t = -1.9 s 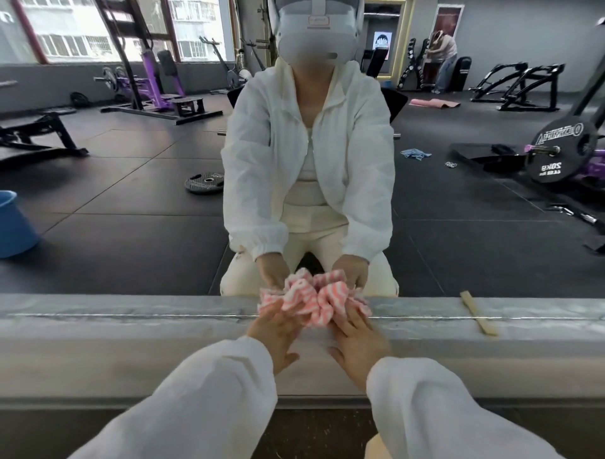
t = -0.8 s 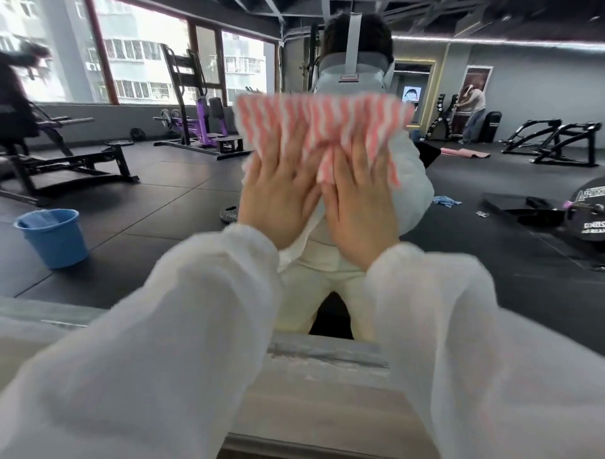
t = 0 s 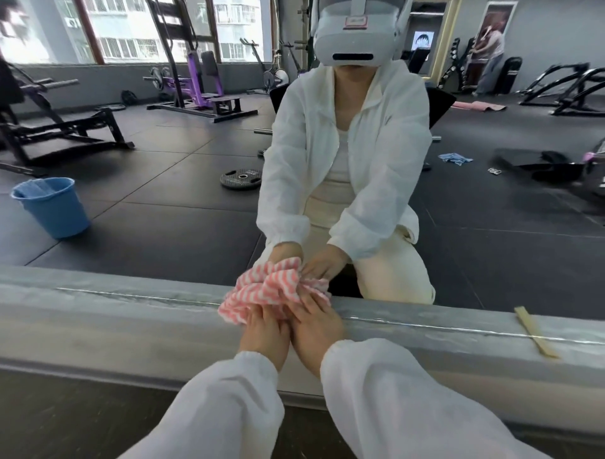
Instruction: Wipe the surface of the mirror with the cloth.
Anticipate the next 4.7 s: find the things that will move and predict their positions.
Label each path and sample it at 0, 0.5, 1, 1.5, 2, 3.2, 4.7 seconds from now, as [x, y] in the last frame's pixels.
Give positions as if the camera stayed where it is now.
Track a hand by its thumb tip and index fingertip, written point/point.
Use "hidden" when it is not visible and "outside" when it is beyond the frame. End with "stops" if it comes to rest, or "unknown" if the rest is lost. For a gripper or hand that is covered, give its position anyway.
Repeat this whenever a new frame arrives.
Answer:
pink and white striped cloth: [272, 294] [362, 309] [476, 185] hidden hidden hidden hidden
left hand: [281, 315]/[269, 301] [370, 345]/[368, 312] [468, 235]/[456, 201] unknown
right hand: [288, 334]/[283, 314] [384, 343]/[389, 331] [488, 205]/[492, 197] unknown

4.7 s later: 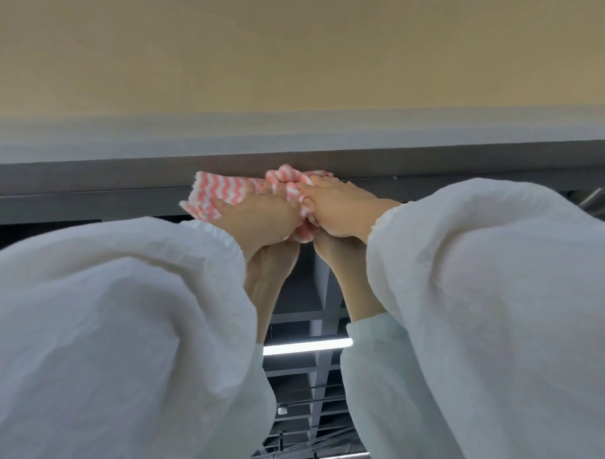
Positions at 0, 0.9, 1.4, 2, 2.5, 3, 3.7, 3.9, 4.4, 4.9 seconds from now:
pink and white striped cloth: [269, 199] [339, 222] [136, 286] outside [196, 401] [426, 371] [279, 371] outside outside outside
left hand: [296, 201]/[282, 178] [361, 234]/[351, 196] [144, 296]/[156, 243] outside [228, 429]/[220, 336] [469, 392]/[433, 315] [271, 378]/[243, 301] outside/[158, 369] outside outside
right hand: [297, 218]/[282, 174] [368, 231]/[368, 197] [150, 306]/[172, 243] outside outside/[264, 331] [474, 405]/[469, 318] [297, 371]/[311, 300] outside/[227, 363] outside outside/[275, 428]

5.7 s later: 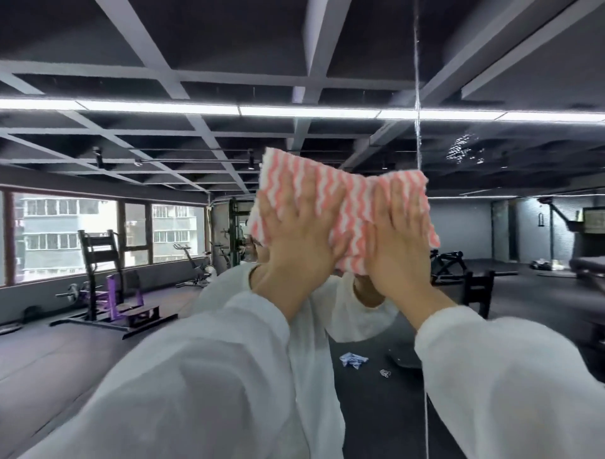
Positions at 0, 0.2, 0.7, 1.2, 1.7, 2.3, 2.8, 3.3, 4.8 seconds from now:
pink and white striped cloth: [344, 213] [351, 270] [311, 185] [357, 304] [218, 286] [350, 345] [171, 397] outside outside
left hand: [349, 226]/[337, 176] [351, 288]/[344, 241] [316, 200]/[290, 151] [355, 329]/[359, 283] [224, 319]/[196, 272] [337, 365]/[337, 318] [160, 436]/[145, 387] outside outside
right hand: [370, 221]/[383, 184] [367, 284]/[386, 252] [329, 188]/[345, 147] [363, 329]/[388, 301] [226, 309]/[228, 265] [372, 357]/[395, 322] [168, 423]/[165, 368] outside/[202, 435] outside

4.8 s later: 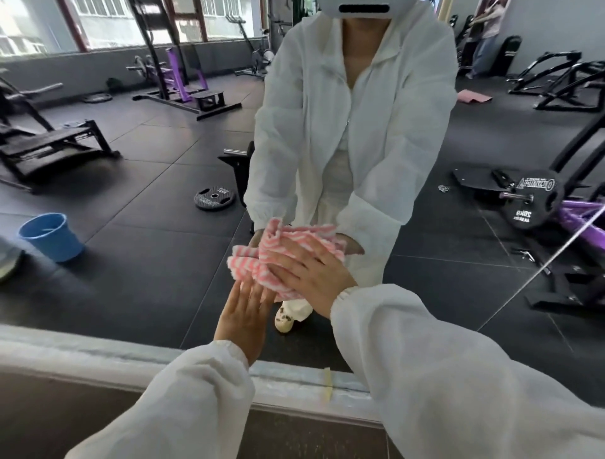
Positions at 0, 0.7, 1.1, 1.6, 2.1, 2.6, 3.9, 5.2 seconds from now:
pink and white striped cloth: [284, 262] [482, 214] [509, 211] [507, 229] [459, 271] [396, 220] [284, 355] [315, 341]
left hand: [253, 330]/[265, 277] [457, 245]/[474, 200] [479, 233]/[522, 202] [487, 248]/[518, 212] [432, 290]/[474, 265] [375, 249]/[386, 207] [293, 378]/[283, 361] [321, 348]/[312, 333]
right hand: [296, 276]/[274, 250] [488, 240]/[496, 194] [513, 240]/[536, 202] [507, 263]/[529, 214] [475, 306]/[477, 270] [394, 249]/[405, 200] [293, 368]/[277, 355] [331, 351]/[321, 338]

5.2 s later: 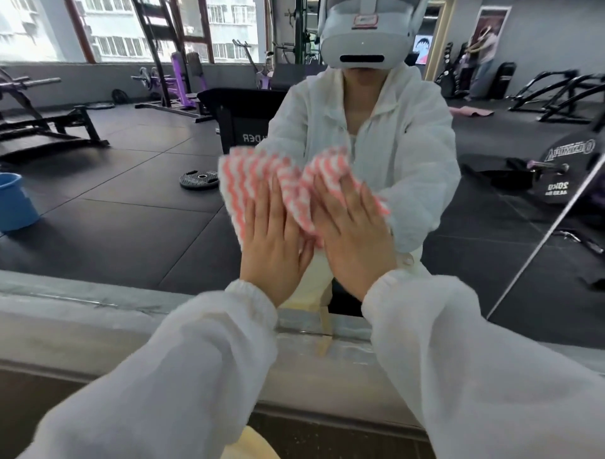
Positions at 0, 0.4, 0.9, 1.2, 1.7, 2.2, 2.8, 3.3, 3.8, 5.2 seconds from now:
pink and white striped cloth: [298, 200] [308, 304] [329, 233] outside [368, 198] [346, 315] [485, 79] [474, 95] outside [407, 326]
left hand: [311, 229]/[292, 186] [299, 342]/[299, 305] [338, 255]/[332, 216] outside [378, 228]/[389, 171] [335, 336]/[359, 311] [461, 86]/[465, 9] [470, 107]/[499, 40] outside [411, 332]/[391, 336]
right hand: [329, 216]/[308, 178] [337, 321]/[311, 295] [356, 256]/[342, 219] [444, 6]/outside [398, 235]/[384, 198] [370, 363]/[367, 332] [527, 81]/outside [505, 123]/[512, 58] outside [432, 389]/[423, 361]

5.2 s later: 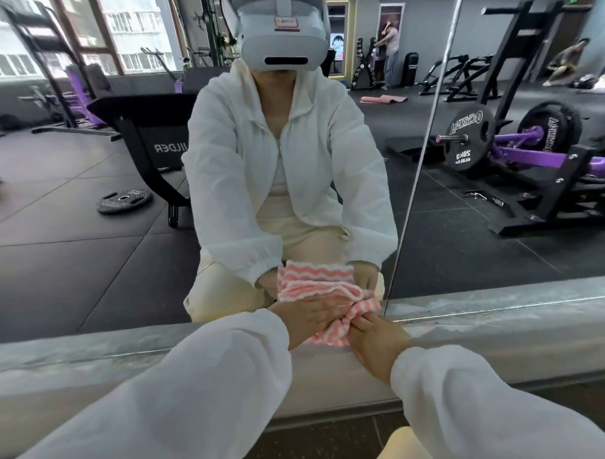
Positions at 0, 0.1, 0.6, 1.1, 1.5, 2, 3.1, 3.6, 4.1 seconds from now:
pink and white striped cloth: [328, 309] [312, 312] [328, 198] outside hidden hidden hidden hidden hidden
left hand: [325, 315]/[315, 323] [301, 335]/[303, 328] [338, 167]/[353, 138] unknown
right hand: [360, 364]/[348, 339] [336, 351]/[330, 338] [344, 241]/[343, 221] outside unknown

